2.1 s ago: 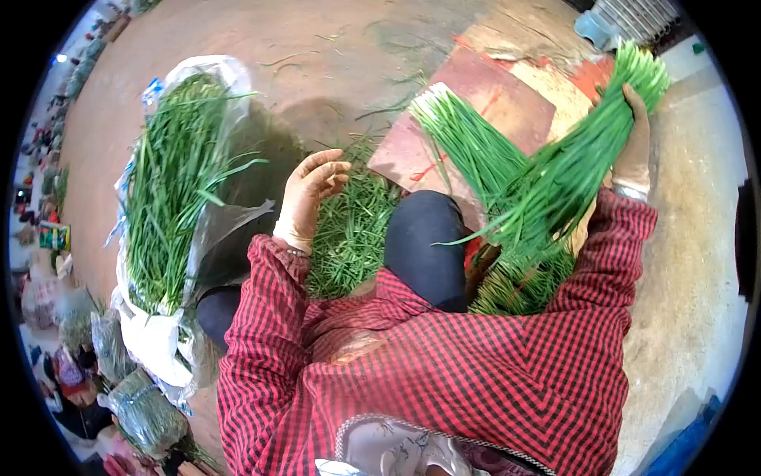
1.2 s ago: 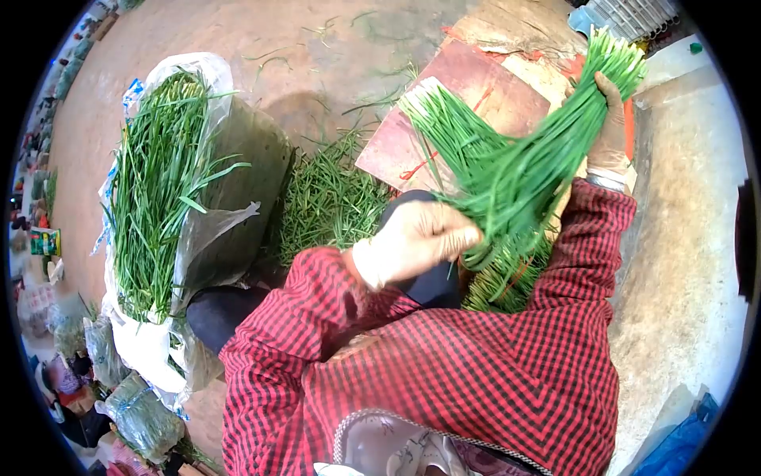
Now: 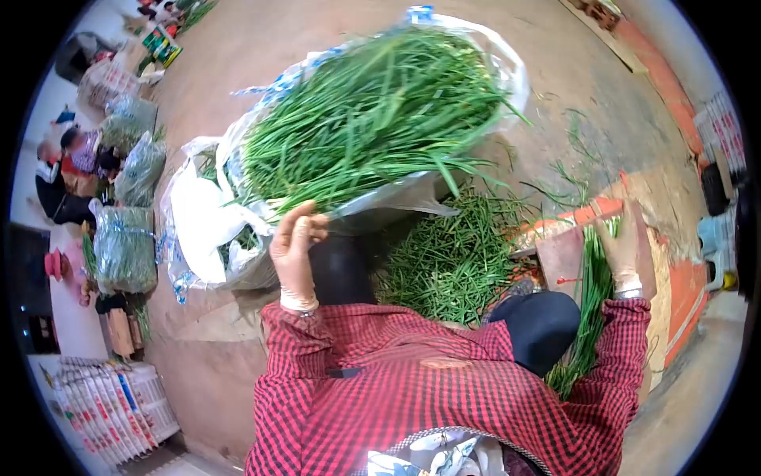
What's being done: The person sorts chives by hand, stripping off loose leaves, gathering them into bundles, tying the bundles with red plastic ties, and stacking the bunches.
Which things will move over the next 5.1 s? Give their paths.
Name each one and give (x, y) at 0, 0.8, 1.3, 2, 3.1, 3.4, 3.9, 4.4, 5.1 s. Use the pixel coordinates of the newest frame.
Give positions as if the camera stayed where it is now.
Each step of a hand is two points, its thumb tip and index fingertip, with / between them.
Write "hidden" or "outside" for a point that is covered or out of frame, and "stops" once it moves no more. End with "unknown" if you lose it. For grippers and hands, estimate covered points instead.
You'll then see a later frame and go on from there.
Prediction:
bunch of trimmed green chives: (593, 292) (587, 268) stops
bunch of long leafy chives: hidden hidden (308, 102) (274, 107) (373, 42) (549, 16) (648, 180) (506, 311) (456, 270)
left hand: (303, 219)/(309, 206) (261, 238)/(257, 226) (270, 233)/(267, 221) (214, 239)/(202, 223) (274, 115)/(291, 115) (281, 116)/(291, 111) (478, 274)/(462, 100) (516, 310)/(530, 308) (514, 288)/(526, 294)
right hand: (599, 223)/(625, 200) (300, 221)/(288, 199) (264, 155)/(265, 114) (250, 123)/(252, 94) (379, 32)/(380, 25) unknown

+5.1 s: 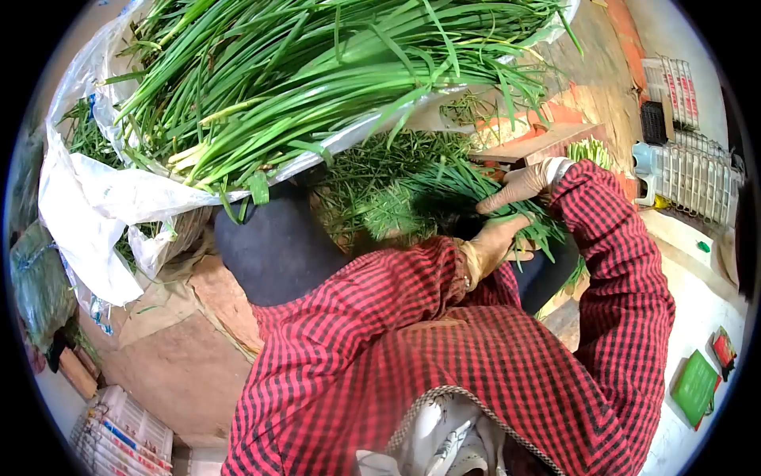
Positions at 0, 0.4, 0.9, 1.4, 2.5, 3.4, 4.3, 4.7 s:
bunch of long leafy chives: (449, 190) (454, 185) (470, 180) (452, 198) (457, 310) (393, 285) (414, 288) (412, 292)
left hand: (530, 217)/(535, 221) (499, 212)/(504, 207) (500, 205)/(513, 218) (465, 192)/(471, 199) (415, 377)/(420, 323) (387, 364)/(379, 331) (377, 370)/(383, 334) (363, 356)/(366, 313)
right hand: (479, 212)/(487, 187) (513, 214)/(506, 178) (532, 202)/(532, 179) (451, 269)/(467, 240) (521, 193)/(500, 178) (519, 223)/(508, 185) (514, 209)/(492, 205) (477, 257)/(459, 232)

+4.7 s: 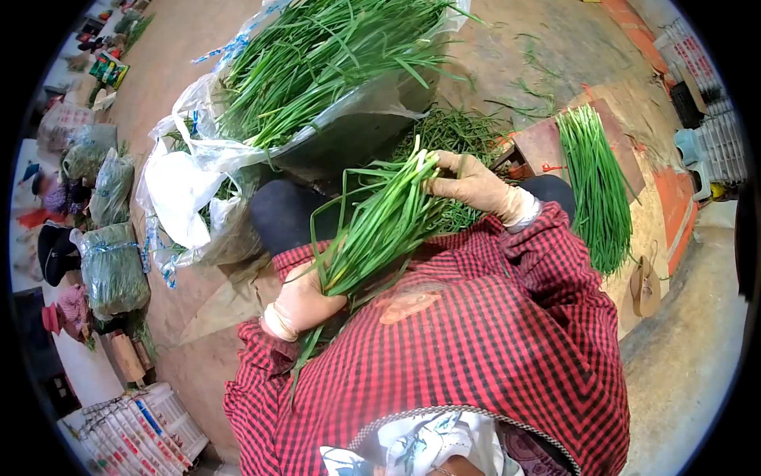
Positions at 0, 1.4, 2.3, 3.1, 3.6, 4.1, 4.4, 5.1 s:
bunch of long leafy chives: (378, 226) (387, 245) (383, 257) (358, 231) (362, 226) (364, 222) (370, 222) (363, 222)
left hand: (343, 294)/(348, 251) (332, 286)/(354, 233) (324, 288)/(352, 256) (298, 269)/(312, 239) (304, 264)/(321, 234) (311, 268)/(321, 232) (313, 261)/(322, 228) (302, 259)/(317, 230)
right hand: (426, 190)/(411, 176) (390, 176)/(393, 179) (394, 197)/(394, 185) (470, 190)/(472, 187) (402, 209)/(394, 195) (456, 163)/(453, 166) (422, 183)/(417, 190) (470, 147)/(470, 135)

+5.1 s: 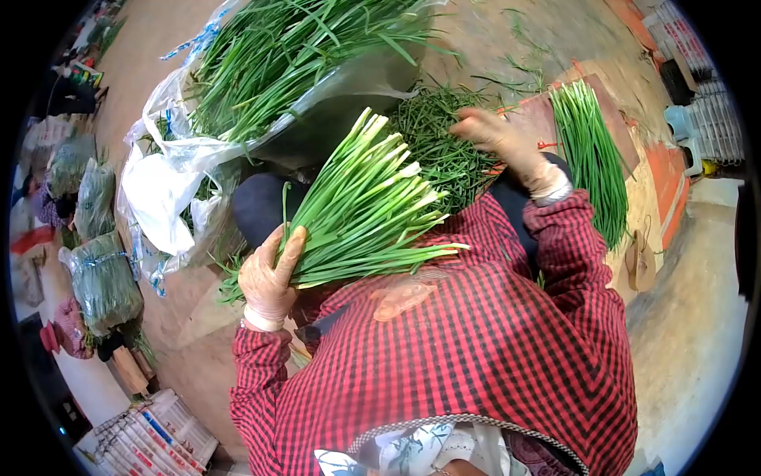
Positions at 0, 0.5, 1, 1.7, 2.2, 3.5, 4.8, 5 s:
bunch of long leafy chives: (354, 214) (369, 224) (373, 229) (383, 228) (395, 235) (357, 221) (362, 211) (367, 205)
left hand: (292, 258)/(305, 229) (304, 263)/(319, 235) (303, 265)/(319, 238) (310, 263)/(326, 235) (325, 269)/(346, 242) (301, 259)/(302, 227) (328, 267)/(327, 215) (333, 261)/(337, 211)
right hand: (465, 127)/(463, 114) (437, 162)/(434, 161) (412, 213)/(388, 203) (428, 208)/(400, 192) (451, 153)/(446, 147) (429, 181)/(426, 185) (470, 113)/(471, 96) (407, 194)/(396, 135)

